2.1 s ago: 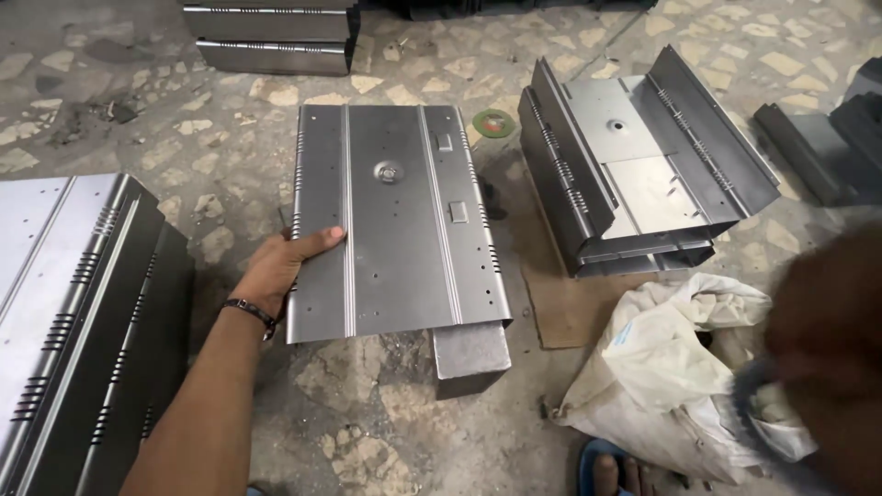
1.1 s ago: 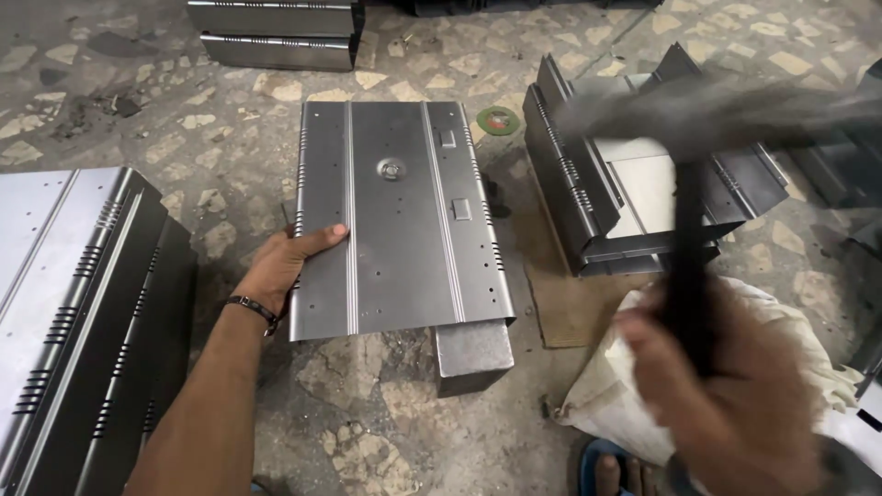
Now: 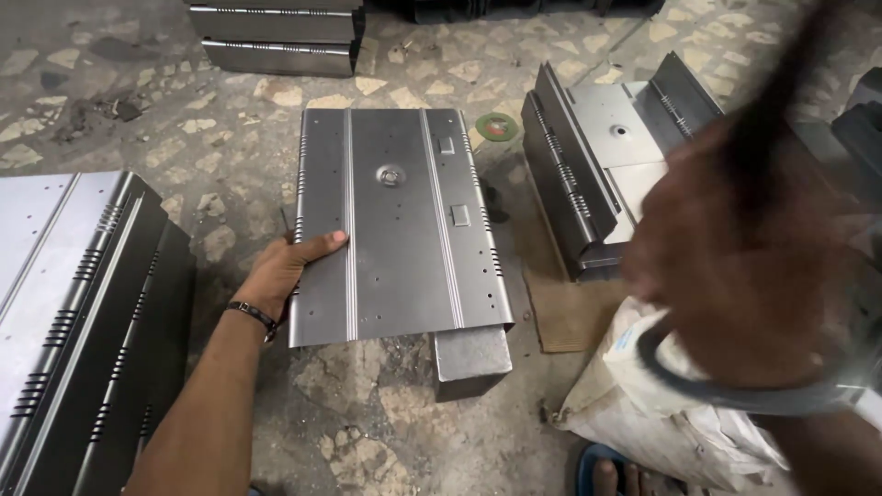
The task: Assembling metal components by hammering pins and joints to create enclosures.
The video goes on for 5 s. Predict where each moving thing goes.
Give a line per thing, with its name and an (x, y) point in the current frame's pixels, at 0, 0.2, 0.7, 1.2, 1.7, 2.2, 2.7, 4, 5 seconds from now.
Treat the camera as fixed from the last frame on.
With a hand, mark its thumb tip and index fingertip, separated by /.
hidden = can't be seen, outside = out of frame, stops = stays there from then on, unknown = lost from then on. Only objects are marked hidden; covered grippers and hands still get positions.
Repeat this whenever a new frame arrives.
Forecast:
gray vented sheet-metal enclosure panel: (395, 220) (396, 220) (396, 223) (393, 232) (408, 238) (481, 239) (480, 238) (486, 181) (486, 181)
hammer with black handle: (786, 90) (701, 165) (604, 252) (561, 290) (556, 311) (563, 317) stops
left hand: (337, 237)/(338, 245) (338, 237)/(337, 244) (337, 238)/(336, 243) (338, 245)/(339, 254) (351, 253)/(353, 267) (430, 254)/(426, 267) (418, 276)/(428, 306) (440, 213)/(391, 242) (439, 214)/(395, 244)
right hand: (627, 222)/(621, 230) (789, 227)/(719, 234) (670, 212)/(662, 212) (564, 349)/(593, 351) (583, 331)/(580, 311) (694, 348)/(696, 347) (687, 365)/(690, 350) (524, 301)/(516, 289) (468, 321)/(468, 300)

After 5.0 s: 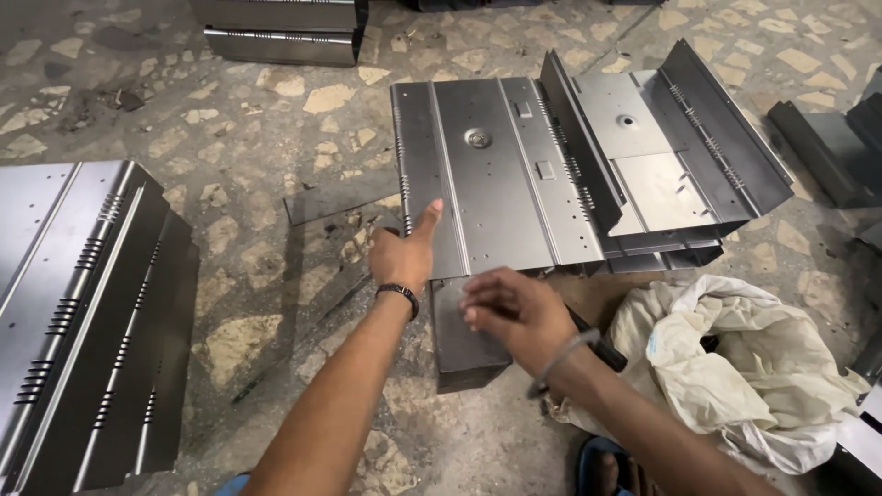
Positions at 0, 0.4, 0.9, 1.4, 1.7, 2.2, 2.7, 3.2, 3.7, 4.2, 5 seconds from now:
gray vented sheet-metal enclosure panel: (489, 174) (491, 172) (491, 172) (491, 175) (489, 177) (493, 181) (495, 149) (463, 219) (468, 236) stops
left hand: (441, 207)/(396, 237) (443, 205)/(396, 236) (443, 205)/(398, 237) (443, 205)/(397, 239) (443, 205)/(393, 242) (444, 201)/(418, 252) (433, 172)/(419, 201) (412, 280)/(385, 297) (422, 293)/(404, 310) (421, 295)/(394, 316) (420, 295)/(398, 316)
right hand: (470, 317)/(469, 295) (454, 356)/(460, 340) (452, 366)/(450, 354) (455, 349)/(456, 326) (562, 194)/(601, 186) (557, 198)/(578, 235) (562, 184)/(569, 223) (545, 273)/(562, 270) (546, 287)/(557, 285) (544, 289)/(562, 288) (546, 288)/(565, 290)

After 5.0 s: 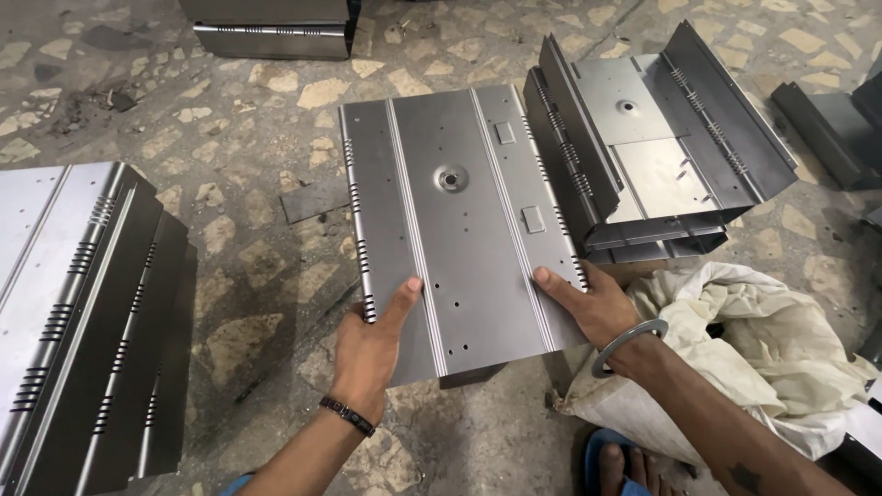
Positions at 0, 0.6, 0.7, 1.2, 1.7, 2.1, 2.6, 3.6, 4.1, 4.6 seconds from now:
left hand: (417, 284)/(396, 306) (418, 284)/(390, 309) (418, 284)/(392, 312) (420, 276)/(380, 306) (422, 271)/(382, 305) (421, 266)/(386, 301) (423, 268)/(403, 304) stops

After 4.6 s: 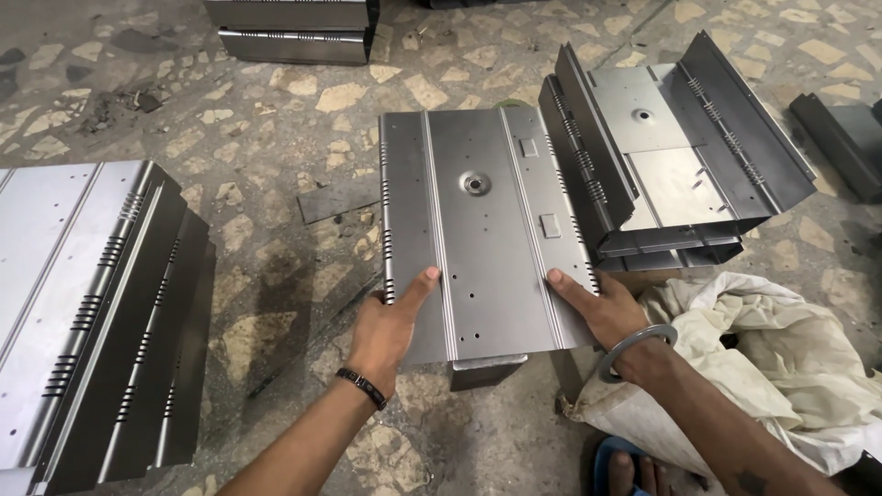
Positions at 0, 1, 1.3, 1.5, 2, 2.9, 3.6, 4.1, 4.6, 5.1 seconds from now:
hammer with black handle: hidden hidden hidden hidden (613, 283) (534, 385) (526, 365) (530, 334) (539, 326) (561, 300)
left hand: (435, 275)/(416, 296) (435, 276)/(413, 306) (435, 275)/(414, 306) (436, 275)/(409, 304) (438, 275)/(405, 316) (437, 275)/(412, 316) stops
right hand: (555, 275)/(571, 286) (558, 274)/(576, 286) (600, 271)/(615, 271) (600, 341)/(612, 315) (628, 302)/(628, 325) (535, 414)/(548, 367) (521, 395)/(545, 362) (554, 371)/(571, 349) (543, 384)/(564, 366) (562, 355)/(588, 330)

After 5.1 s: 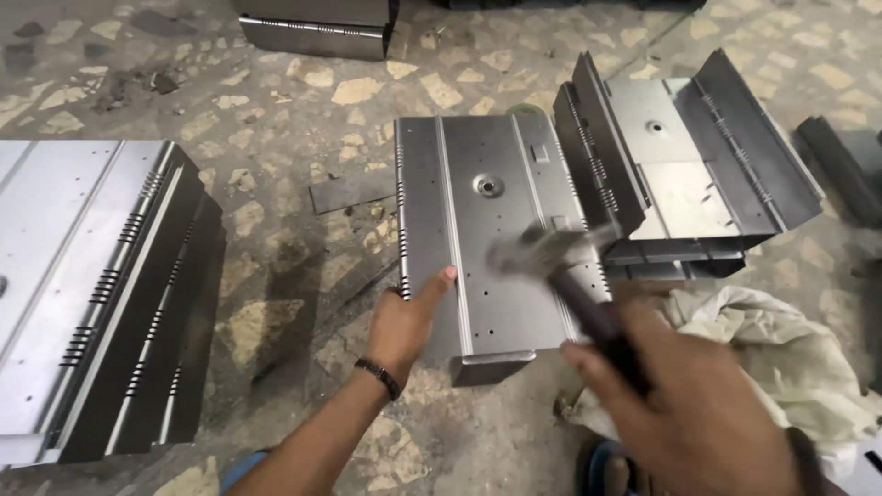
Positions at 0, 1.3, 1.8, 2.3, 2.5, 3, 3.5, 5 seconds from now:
hammer with black handle: (584, 309) (544, 330) (532, 302) (609, 202) (524, 302) (523, 301) (527, 295) (525, 293)
left hand: (452, 275)/(430, 317) (457, 278)/(432, 315) (437, 264)/(433, 317) (439, 265)/(435, 316) (438, 264)/(429, 313) (438, 267)/(425, 314) stops
right hand: (583, 362)/(609, 340) (549, 375)/(573, 355) (542, 345)/(539, 334) (613, 273)/(603, 254) (553, 324)/(553, 312) (553, 328)/(557, 294) (545, 334)/(549, 283) (538, 336)/(544, 289)

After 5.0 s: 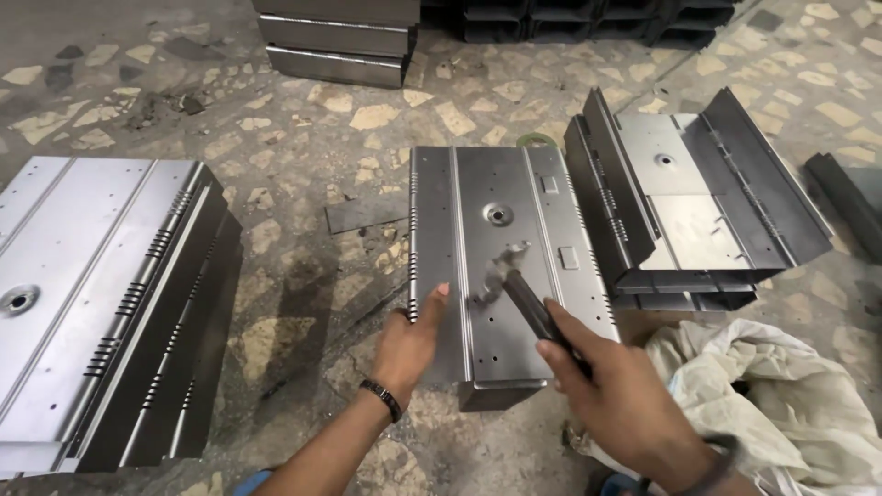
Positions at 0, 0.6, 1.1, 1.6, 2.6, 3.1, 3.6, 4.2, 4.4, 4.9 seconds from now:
hammer with black handle: (536, 313) (539, 495) outside stops
left hand: (443, 286)/(425, 329) (447, 291)/(445, 321) (435, 301)/(453, 310) (435, 303)/(452, 310) (433, 276)/(420, 307) (437, 266)/(421, 302) (440, 266)/(422, 305) (440, 283)/(437, 310) (440, 294)/(445, 318) (432, 303)/(447, 313)
right hand: (546, 355)/(552, 308) outside/(545, 489) (750, 378)/(743, 369) (740, 402)/(733, 389) (677, 397)/(675, 385) (529, 397)/(527, 372) (490, 333)/(497, 313) (612, 290)/(631, 266) (595, 297)/(596, 313) (589, 315)/(584, 330)

